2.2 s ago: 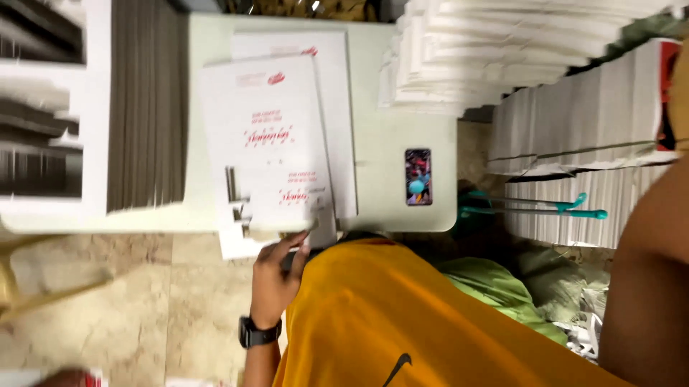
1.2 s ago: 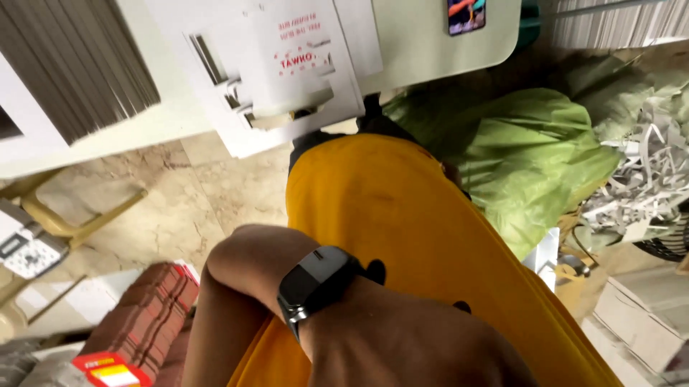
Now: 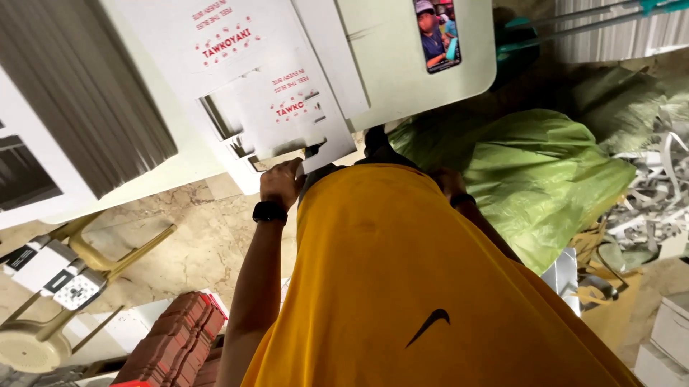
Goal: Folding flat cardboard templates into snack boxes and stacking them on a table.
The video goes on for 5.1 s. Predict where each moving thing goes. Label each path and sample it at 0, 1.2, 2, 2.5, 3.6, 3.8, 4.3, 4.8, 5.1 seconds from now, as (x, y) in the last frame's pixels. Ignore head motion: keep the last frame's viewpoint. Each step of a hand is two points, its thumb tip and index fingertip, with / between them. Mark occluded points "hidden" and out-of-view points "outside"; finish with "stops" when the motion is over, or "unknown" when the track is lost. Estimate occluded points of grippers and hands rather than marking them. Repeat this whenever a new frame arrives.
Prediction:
bundle of white die-cut Tawkoyaki cardboard sheets: (253, 70) (216, 45) (265, 100) (170, 90) (254, 165) (229, 136) (232, 135) (232, 143) (228, 119)
left hand: (304, 179)/(300, 161) outside unknown
right hand: (431, 180)/(427, 174) (400, 148)/(424, 94) (343, 103)/(347, 61) (349, 131)/(365, 90) (352, 161)/(338, 169) (323, 139)/(315, 145) (316, 154)/(312, 144) (391, 166)/(446, 125) (403, 155)/(412, 136)

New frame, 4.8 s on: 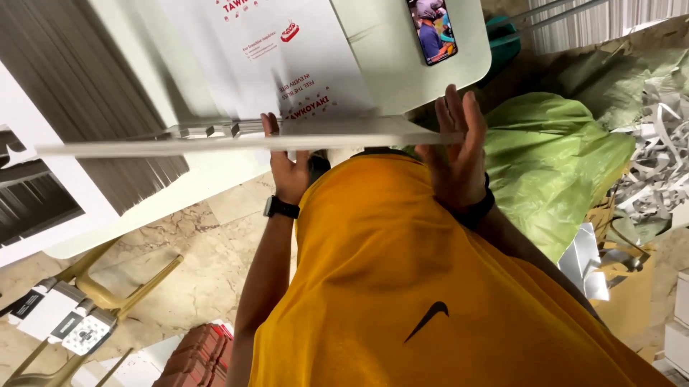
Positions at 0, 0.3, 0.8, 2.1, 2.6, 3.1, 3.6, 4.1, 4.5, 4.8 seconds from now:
bundle of white die-cut Tawkoyaki cardboard sheets: (258, 140) (252, 117) (245, 126) (238, 133) (237, 134) (220, 132) (248, 70) (281, 73) (286, 79) (274, 70)
left hand: (303, 138)/(263, 116) (301, 136)/(277, 122) (294, 116)/(276, 112) (280, 129)/(279, 118) (285, 137)/(269, 119) (279, 120)/(272, 115) (263, 108)/(245, 98) (236, 75)/(218, 56) (239, 97)/(233, 81) (239, 88)/(233, 78)
right hand: (418, 142)/(469, 94) (428, 130)/(436, 110) (417, 93)/(426, 76) (399, 115)/(420, 104) (378, 128)/(381, 110) (376, 127)/(373, 109) (414, 108)/(428, 95) (386, 118)/(377, 112) (394, 123)/(379, 121) (388, 120)/(375, 119)

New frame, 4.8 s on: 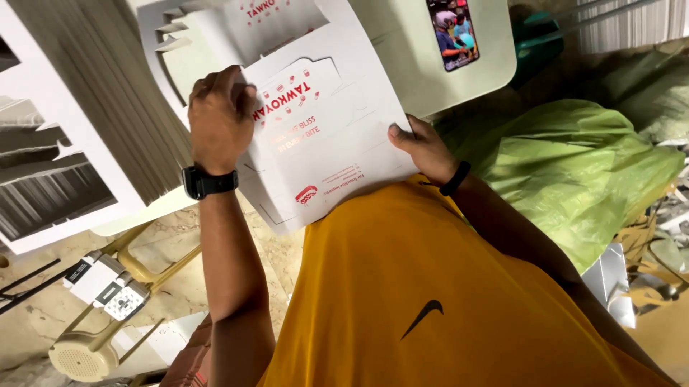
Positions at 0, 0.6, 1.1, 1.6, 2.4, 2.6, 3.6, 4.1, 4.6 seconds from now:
bundle of white die-cut Tawkoyaki cardboard sheets: (280, 75) (274, 46) (286, 61) (295, 69) (274, 67) (279, 66) (276, 66) (273, 77) (287, 94)
left hand: (247, 91)/(242, 82) (224, 57)/(206, 24) (250, 144)/(255, 141) (272, 144)/(264, 143) (262, 137)/(250, 142) (264, 136)/(253, 141) (258, 138)/(257, 145) (254, 155)/(258, 156) (266, 171)/(279, 163)
right hand: (389, 126)/(380, 124) (373, 101)/(365, 86) (353, 98)/(363, 101) (371, 102)/(380, 96) (245, 142)/(267, 150) (248, 140)/(270, 149) (258, 137)/(267, 145) (243, 142)/(268, 142) (258, 143)/(278, 152)

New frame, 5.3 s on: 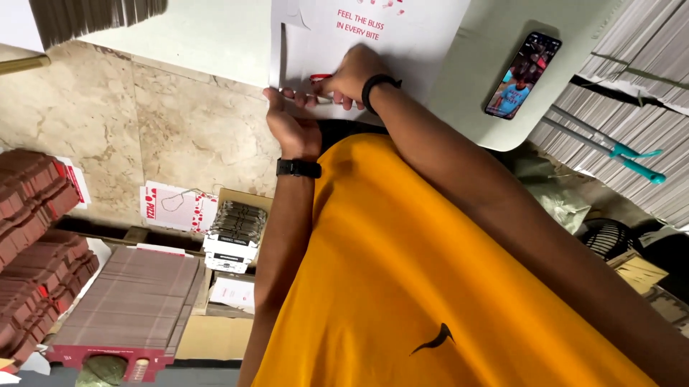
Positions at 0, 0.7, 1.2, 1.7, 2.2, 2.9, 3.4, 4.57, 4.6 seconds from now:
bundle of white die-cut Tawkoyaki cardboard sheets: (361, 32) (360, 17) outside outside outside outside outside outside outside
left hand: (269, 91)/(287, 96) (260, 78)/(277, 81) (270, 74)/(258, 78) (387, 116)/(431, 36) (365, 78)/(412, 26) (388, 84)/outside (406, 88)/outside (405, 84)/outside (404, 84)/outside
right hand: (309, 90)/(336, 103) (310, 84)/(336, 93) (396, 76)/(393, 94) (404, 117)/(382, 120) (406, 109)/(385, 136) (396, 73)/(396, 106) (454, 48)/(414, 65) (443, 50)/(413, 74) (442, 50)/(413, 74)

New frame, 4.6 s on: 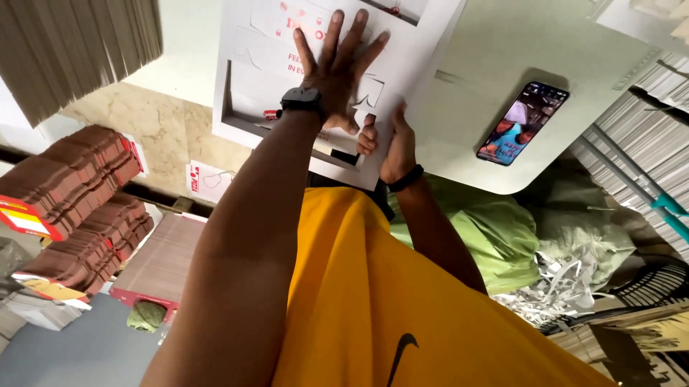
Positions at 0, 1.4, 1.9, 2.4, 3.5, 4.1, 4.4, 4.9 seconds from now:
bundle of white die-cut Tawkoyaki cardboard sheets: (328, 54) (319, 61) (312, 48) (321, 33) (319, 8) (327, 12) (320, 8) (314, 12)
left hand: (353, 136)/(383, 36) (346, 138)/(379, 34) (353, 131)/(380, 31) (353, 130)/(376, 30) (364, 61)/outside (364, 83)/outside (359, 85)/outside (350, 82)/outside
right hand: (403, 101)/(369, 124) (410, 94)/(381, 127) (387, 101)/(364, 116) (375, 105)/(375, 106) (375, 80)/(383, 108) (394, 80)/(394, 119) (373, 79)/(367, 103) (348, 74)/(357, 111)

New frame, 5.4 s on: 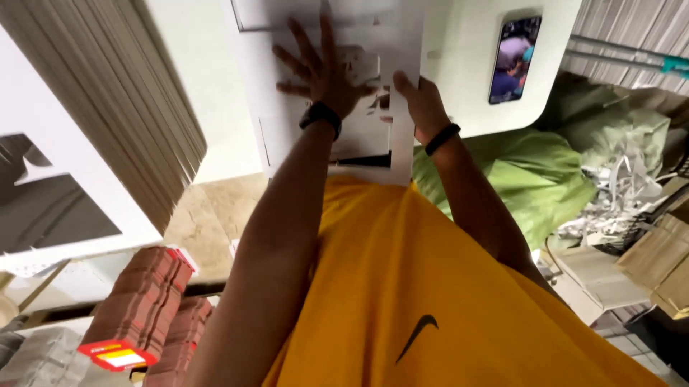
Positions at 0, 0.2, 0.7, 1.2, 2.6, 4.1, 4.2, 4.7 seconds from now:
bundle of white die-cut Tawkoyaki cardboard sheets: (334, 54) (329, 54) (328, 65) (338, 78) (334, 60) (330, 71) (329, 74) (343, 78)
left hand: (377, 93)/(320, 21) (356, 77)/(285, 37) (322, 74)/(233, 36) (270, 79)/(267, 77) (308, 64)/(292, 29) (250, 93)/(246, 86) (257, 105)/(256, 99) (286, 113)/(277, 97)
right hand: (394, 76)/(387, 86) (398, 76)/(392, 76) (364, 120)/(361, 99) (368, 83)/(362, 90) (295, 87)/(300, 119) (288, 74)/(297, 113) (286, 83)/(295, 116) (285, 84)/(292, 113)

